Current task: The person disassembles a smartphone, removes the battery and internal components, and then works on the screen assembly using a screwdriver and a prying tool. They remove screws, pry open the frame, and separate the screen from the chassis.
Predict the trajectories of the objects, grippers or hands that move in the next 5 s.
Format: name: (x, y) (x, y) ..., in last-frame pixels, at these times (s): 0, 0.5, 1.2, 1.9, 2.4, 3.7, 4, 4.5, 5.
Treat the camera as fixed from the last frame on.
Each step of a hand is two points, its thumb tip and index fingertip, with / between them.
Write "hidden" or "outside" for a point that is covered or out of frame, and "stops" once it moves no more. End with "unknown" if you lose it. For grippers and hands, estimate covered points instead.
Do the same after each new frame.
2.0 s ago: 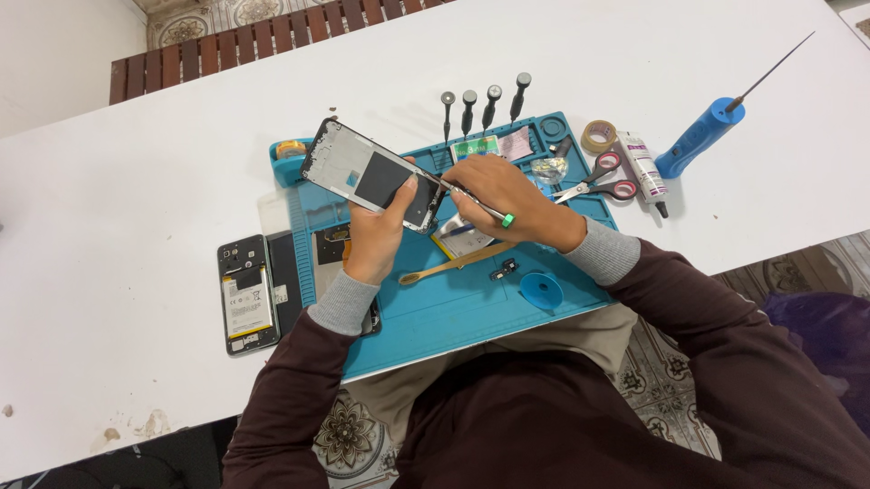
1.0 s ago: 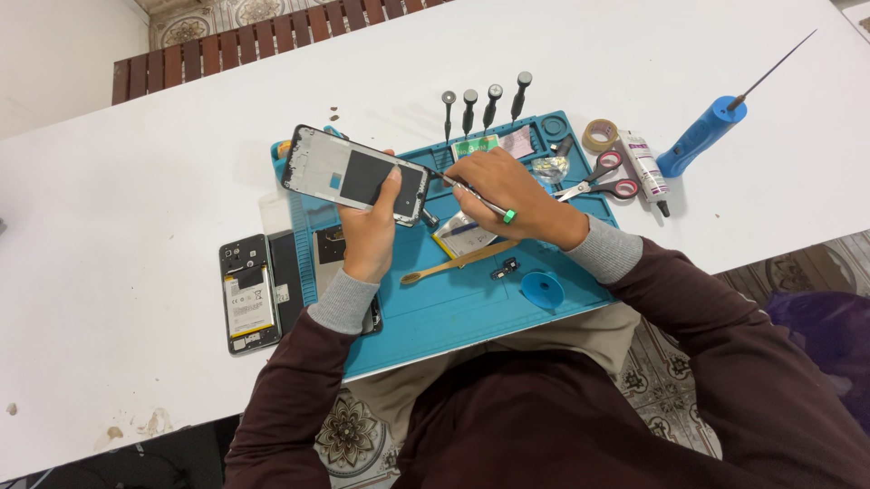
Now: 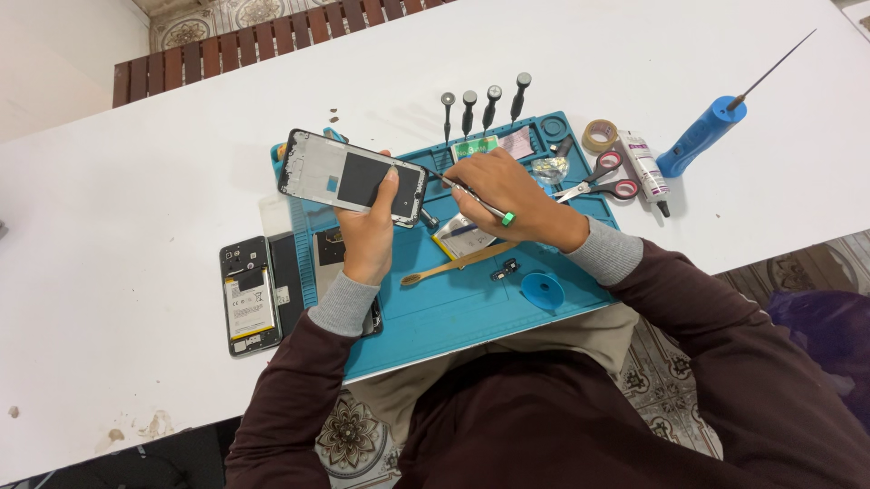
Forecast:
gray and black phone frame: (353, 177) (359, 176) (367, 176) (379, 178) (374, 179) (388, 182) (364, 174) (357, 175) (356, 174)
left hand: (393, 177)/(379, 157) (399, 178)/(394, 174) (409, 186)/(409, 182) (422, 192)/(419, 181) (417, 188)/(414, 180) (429, 196)/(426, 185) (403, 182)/(400, 174) (395, 178)/(389, 169) (395, 177)/(392, 171)
right hand: (459, 198)/(450, 184) (453, 199)/(457, 196) (449, 203)/(461, 202) (445, 205)/(456, 200) (446, 208)/(452, 199) (449, 196)/(460, 194) stops

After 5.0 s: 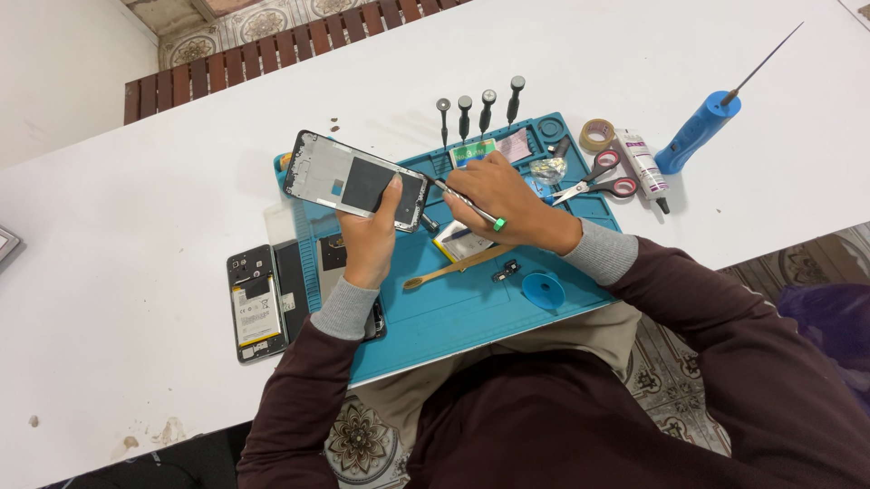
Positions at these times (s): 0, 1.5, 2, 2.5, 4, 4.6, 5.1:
gray and black phone frame: (357, 181) (386, 187) (416, 195) (366, 182) (366, 181) (368, 181) (392, 185)
left hand: (396, 183)/(392, 177) (427, 200)/(425, 186) (452, 217)/(452, 198) (403, 183)/(399, 177) (402, 184)/(396, 176) (403, 184)/(400, 179) (431, 199)/(429, 190)

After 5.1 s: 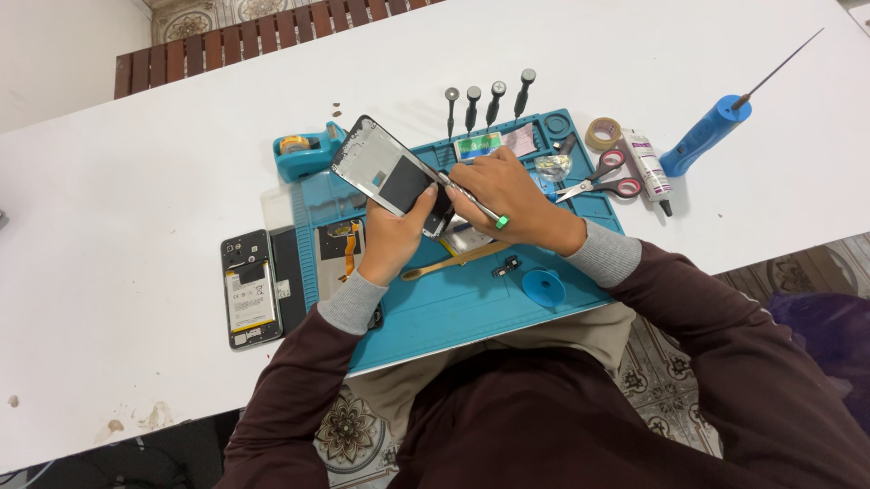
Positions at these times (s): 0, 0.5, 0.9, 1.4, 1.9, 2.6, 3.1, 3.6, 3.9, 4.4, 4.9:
gray and black phone frame: (393, 175) (409, 181) (421, 190) (386, 174) (386, 176) (386, 176) (386, 178) (412, 189) (403, 186) (413, 190) (410, 188)
left hand: (432, 191)/(431, 182) (446, 201)/(445, 190) (456, 211)/(455, 193) (428, 187)/(419, 159) (430, 188)/(423, 163) (428, 189)/(421, 162) (429, 189)/(422, 164) (451, 207)/(450, 189) (444, 203)/(444, 189) (452, 213)/(453, 194) (450, 211)/(452, 193)
right hand: (452, 196)/(463, 194) (456, 192)/(466, 193) (459, 186)/(469, 186) (457, 196)/(440, 161) (454, 203)/(438, 168) (454, 205)/(437, 168) (453, 205)/(438, 168) (455, 199)/(442, 164) stops

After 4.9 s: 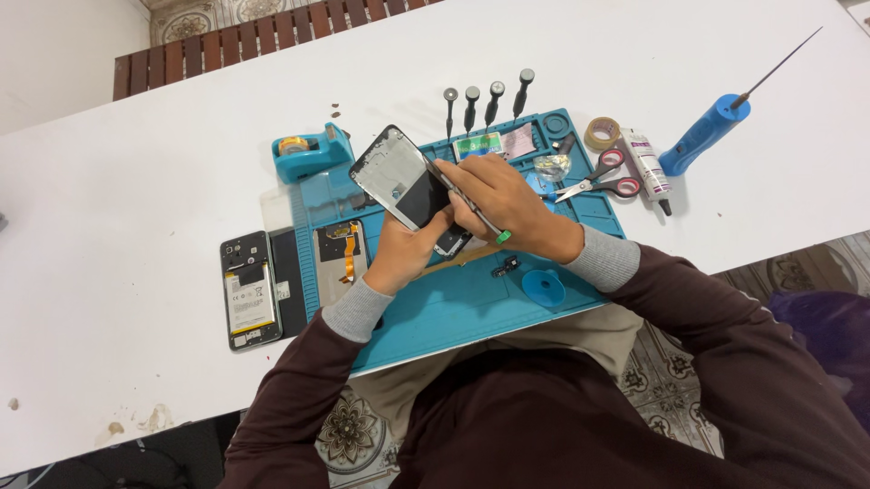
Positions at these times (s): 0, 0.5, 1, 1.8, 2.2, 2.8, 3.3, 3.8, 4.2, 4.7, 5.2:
gray and black phone frame: (409, 189) (403, 186) (423, 197) (437, 206) (412, 193) (409, 193) (411, 194) (431, 205) (433, 212) (451, 217) (455, 228)
green-capped precision screwdriver: (470, 205) (470, 206) (473, 203) (477, 205) (467, 212) (468, 212) (466, 214) (472, 210) (472, 218) (461, 237) (478, 217)
left hand: (450, 211)/(451, 194) (446, 206)/(448, 191) (462, 218)/(460, 204) (471, 229)/(476, 214) (454, 212)/(453, 199) (450, 211)/(451, 199) (451, 212)/(451, 203) (467, 228)/(466, 215) (469, 237)/(470, 224) (472, 251)/(472, 231) (478, 256)/(479, 230)
right hand: (455, 202)/(442, 162) (453, 203)/(440, 162) (458, 197)/(444, 157) (462, 193)/(450, 152) (455, 202)/(444, 163) (454, 204)/(441, 165) (452, 200)/(441, 162) (455, 196)/(446, 156) (451, 206)/(445, 165) (444, 229)/(428, 191) (460, 217)/(430, 192)

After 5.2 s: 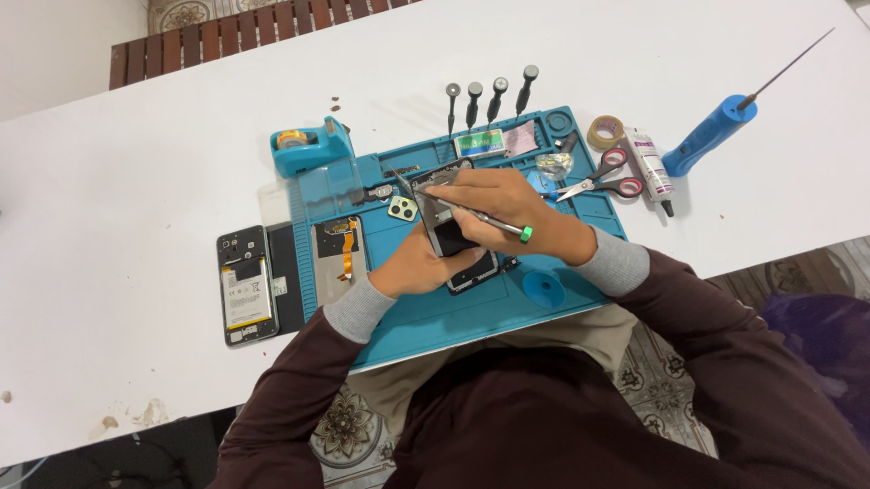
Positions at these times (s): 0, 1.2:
right hand: (461, 215)/(431, 189) (460, 197)/(429, 179)

